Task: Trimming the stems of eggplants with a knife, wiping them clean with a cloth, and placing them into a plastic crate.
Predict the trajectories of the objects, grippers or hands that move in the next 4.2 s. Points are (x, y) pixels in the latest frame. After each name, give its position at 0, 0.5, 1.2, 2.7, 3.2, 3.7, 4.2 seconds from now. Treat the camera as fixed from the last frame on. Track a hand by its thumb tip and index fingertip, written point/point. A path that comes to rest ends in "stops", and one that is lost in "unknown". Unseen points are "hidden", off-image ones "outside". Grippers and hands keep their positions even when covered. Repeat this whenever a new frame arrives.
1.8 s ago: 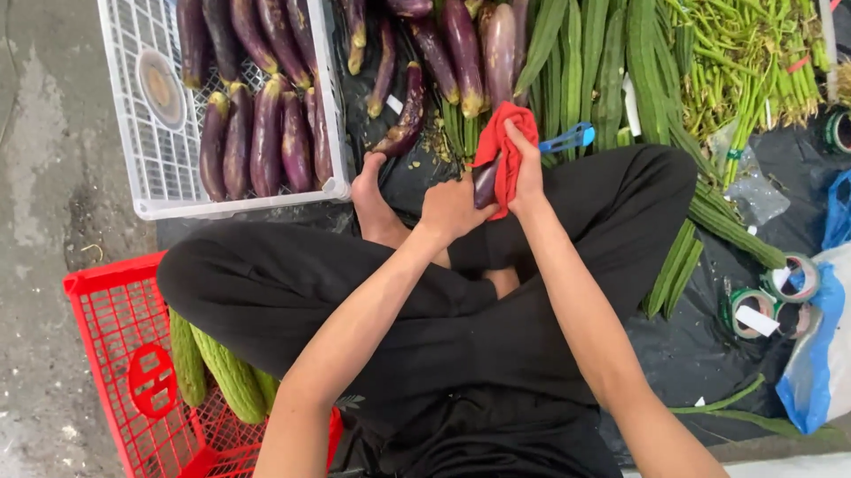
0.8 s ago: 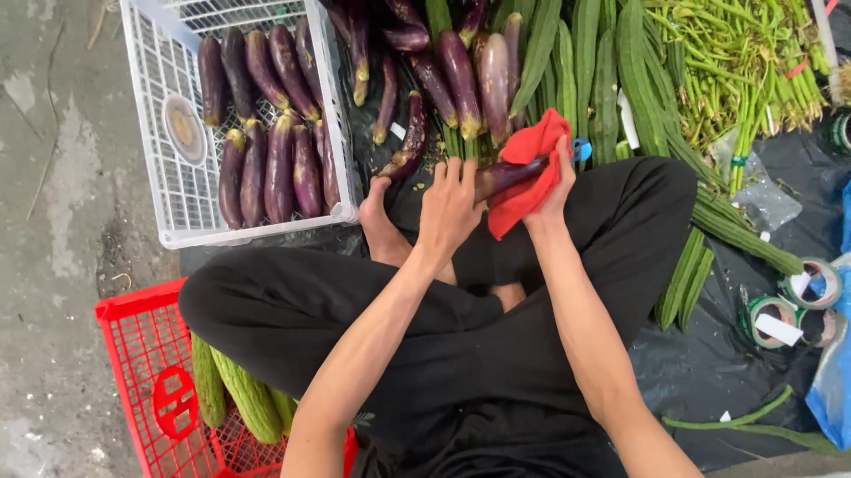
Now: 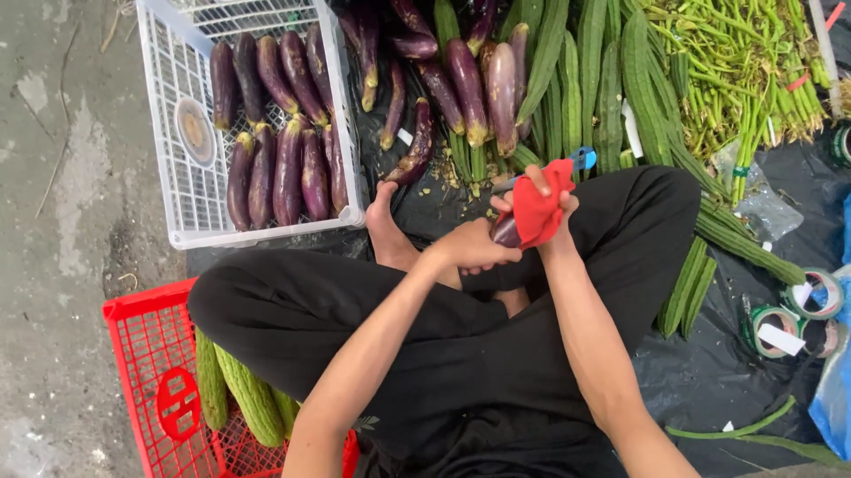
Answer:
purple eggplant: (509, 230) (504, 215) (496, 210) (510, 189) (506, 211) (493, 209) (515, 223)
red cloth: (539, 203) (530, 183) (526, 180) (527, 160) (530, 184) (518, 181) (535, 179)
left hand: (523, 262)/(497, 261) (512, 235)/(485, 224) (498, 230)/(473, 204) (527, 223)/(487, 203) (523, 217)/(505, 238) (498, 237)/(473, 222) (515, 199)/(519, 248)
right hand: (568, 197)/(554, 193) (549, 157)/(536, 158) (544, 146)/(534, 158) (548, 161)/(528, 159) (539, 174)/(513, 146) (523, 169)/(521, 154) (550, 183)/(533, 148)

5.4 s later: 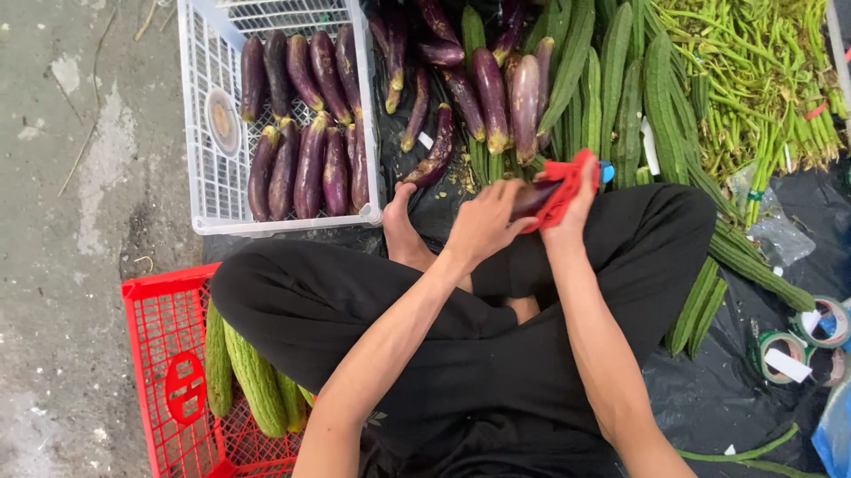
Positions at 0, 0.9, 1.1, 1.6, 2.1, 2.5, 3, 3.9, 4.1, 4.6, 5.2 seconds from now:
purple eggplant: (528, 200) (540, 203) (538, 210) (532, 205) (537, 202) (531, 206) (516, 207) (515, 213) (508, 201) (522, 205) (490, 190)
red cloth: (562, 189) (582, 194) (576, 202) (572, 201) (571, 197) (568, 197) (554, 191) (543, 201) (535, 188) (557, 216) (525, 230)
left hand: (532, 220)/(520, 183) (537, 226)/(518, 193) (547, 231)/(510, 229) (529, 225)/(502, 208) (529, 214)/(508, 199) (529, 219)/(508, 208) (526, 228)/(500, 211) (532, 236)/(502, 232) (502, 220)/(483, 194) (501, 224)/(504, 195) (483, 161)/(478, 148)
right hand: (608, 155)/(573, 166) (628, 167)/(601, 172) (620, 170)/(599, 170) (611, 162)/(592, 164) (612, 161)/(592, 161) (607, 163)/(583, 161) (573, 158)/(555, 162) (555, 183)/(548, 179) (539, 162)/(548, 170) (610, 172)/(574, 173) (507, 218)/(529, 209)

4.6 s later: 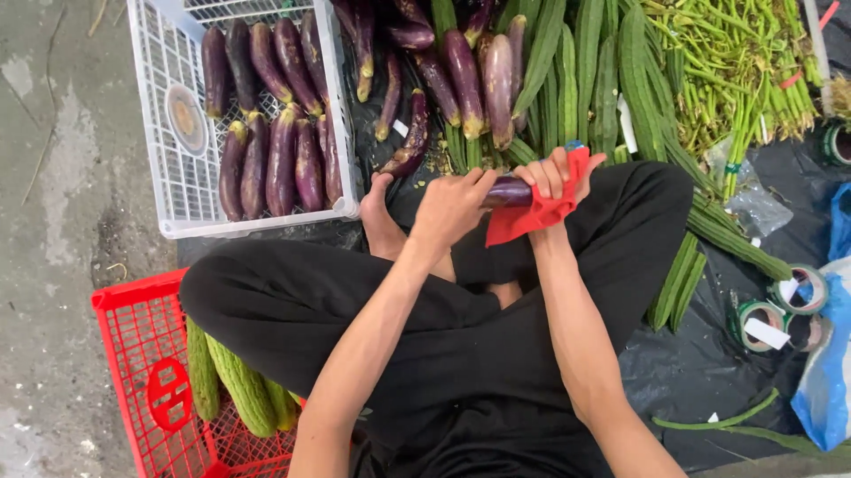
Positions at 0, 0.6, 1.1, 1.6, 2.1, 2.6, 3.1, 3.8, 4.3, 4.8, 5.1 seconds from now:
purple eggplant: (507, 193) (471, 180) (463, 182) (455, 183) (478, 180) (464, 208) (467, 186) (475, 211) (473, 183) (476, 219) (465, 212)
red cloth: (543, 203) (507, 222) (450, 192) (467, 227) (491, 211) (480, 180) (482, 218) (497, 182) (469, 236) (513, 170) (499, 155)
left hand: (486, 213)/(488, 183) (462, 150)/(458, 136) (402, 171)/(448, 162) (432, 156)/(447, 144) (468, 169)/(476, 145) (460, 165)/(474, 144) (455, 166)/(461, 135) (473, 167)/(486, 129) (447, 156)/(476, 129) (449, 158)/(511, 138) (425, 153)/(490, 127)
right hand: (595, 157)/(559, 159) (488, 211)/(512, 200) (442, 201)/(448, 167) (453, 234)/(478, 183) (495, 191)/(537, 148) (463, 180)/(487, 134) (468, 216)/(501, 173) (486, 176)/(507, 137) (447, 240)/(468, 190) (490, 147)/(517, 113) (485, 142)/(511, 114)

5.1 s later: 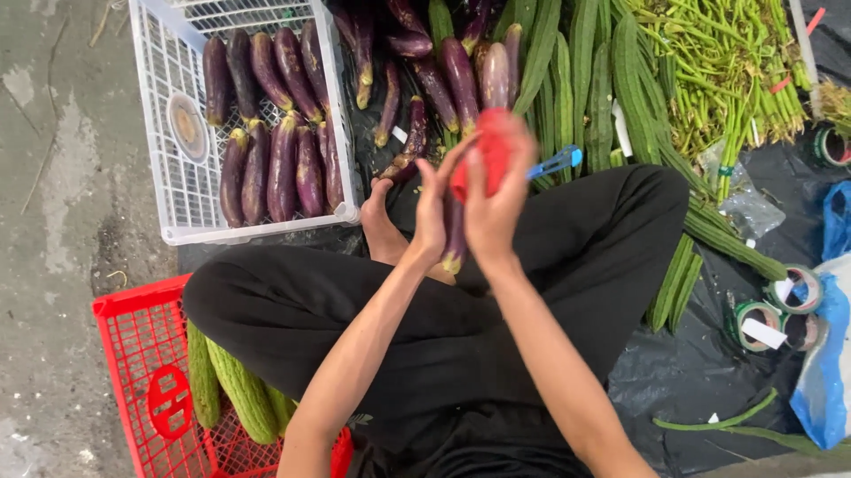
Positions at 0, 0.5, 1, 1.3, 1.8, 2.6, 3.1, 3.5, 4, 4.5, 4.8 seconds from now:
purple eggplant: (455, 215) (444, 176) (464, 229) (468, 239) (471, 246) (479, 251) (443, 183) (452, 173) (444, 177) (437, 181) (453, 191)
red cloth: (485, 159) (449, 229) (494, 171) (515, 191) (513, 191) (520, 192) (508, 190) (460, 221) (468, 175) (462, 211) (483, 214)
left hand: (413, 159)/(476, 133) (434, 150)/(437, 136) (455, 176)/(488, 175) (464, 179)/(499, 167) (450, 178)/(501, 180) (417, 182)/(477, 179) (421, 146)/(443, 116) (424, 156)/(459, 127) (438, 180)/(459, 153) (428, 157)/(423, 126) (435, 151)/(448, 123)
right hand: (471, 147)/(495, 119) (405, 261)/(422, 214) (479, 150)/(483, 140) (506, 159)/(503, 181) (490, 142)/(477, 167) (507, 134)/(480, 141) (531, 152)/(510, 132) (441, 198)/(459, 155) (455, 161)/(482, 113) (450, 221)/(474, 169) (493, 205)/(483, 176)

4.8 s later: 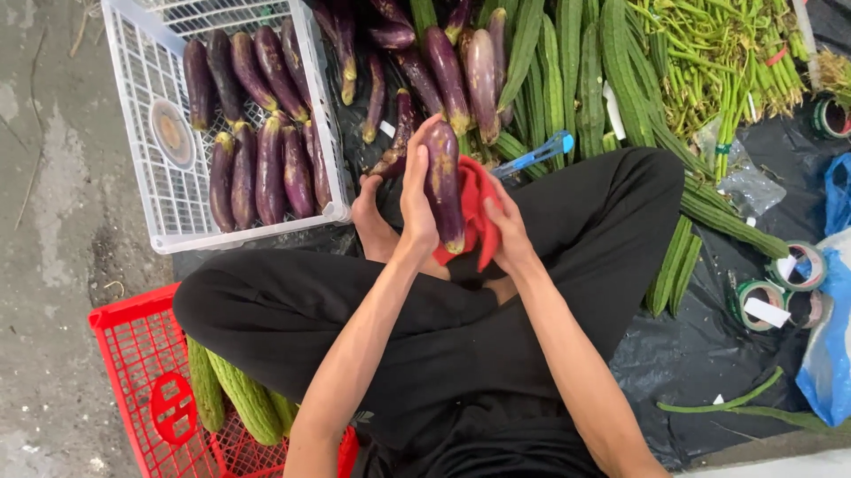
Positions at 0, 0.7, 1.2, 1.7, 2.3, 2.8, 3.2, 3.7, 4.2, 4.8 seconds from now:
purple eggplant: (444, 185) (436, 185) (434, 190) (420, 179) (445, 191) (441, 184) (429, 180) (451, 189) (441, 193) (399, 166)
red cloth: (477, 206) (503, 216) (463, 212) (454, 223) (495, 219) (496, 218) (456, 240) (466, 213) (471, 166) (477, 202)
left hand: (423, 144)/(436, 114) (409, 150)/(425, 140) (418, 157)/(439, 156) (404, 145)/(424, 144) (431, 157)/(430, 147) (409, 142)/(429, 101) (406, 146)/(429, 119) (421, 150)/(448, 120) (426, 155)/(440, 122) (367, 127)/(371, 88)
right hand: (487, 197)/(477, 166) (529, 181)/(502, 193) (469, 185)/(473, 172) (425, 277)/(465, 160) (474, 215)/(495, 204) (483, 205)/(515, 158) (431, 245)/(442, 212) (437, 208)/(445, 195) (446, 152)/(465, 137) (465, 220)/(495, 164)

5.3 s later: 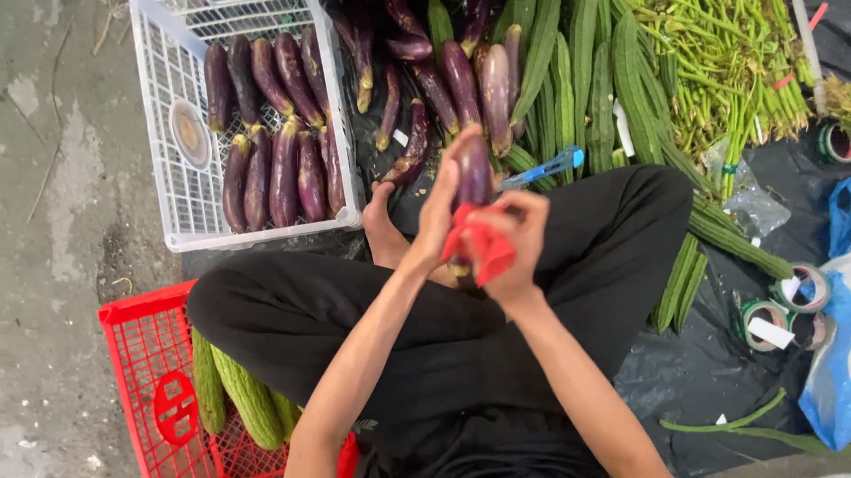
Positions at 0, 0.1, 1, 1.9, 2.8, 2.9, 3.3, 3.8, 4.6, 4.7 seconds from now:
purple eggplant: (472, 199) (479, 232) (497, 239) (492, 209) (475, 177) (475, 181) (476, 189) (466, 156) (436, 150) (437, 151)
red cloth: (479, 240) (511, 198) (542, 186) (537, 207) (528, 201) (524, 200) (512, 193) (503, 191) (486, 180) (486, 180)
left hand: (448, 165)/(475, 128) (474, 177)/(504, 142) (508, 213)/(475, 121) (488, 187)/(468, 227) (434, 151)/(470, 204) (434, 151)/(473, 204) (436, 157)/(475, 209) (449, 144)/(482, 141) (405, 135)/(439, 122) (403, 136)/(438, 123)
right hand: (456, 231)/(468, 214) (501, 174)/(525, 165) (517, 266)/(522, 184) (497, 202)/(527, 208) (509, 177)/(517, 198) (507, 176)/(514, 196) (506, 190)/(506, 188) (497, 178)/(503, 183) (484, 190)/(497, 181) (484, 191)/(497, 181)

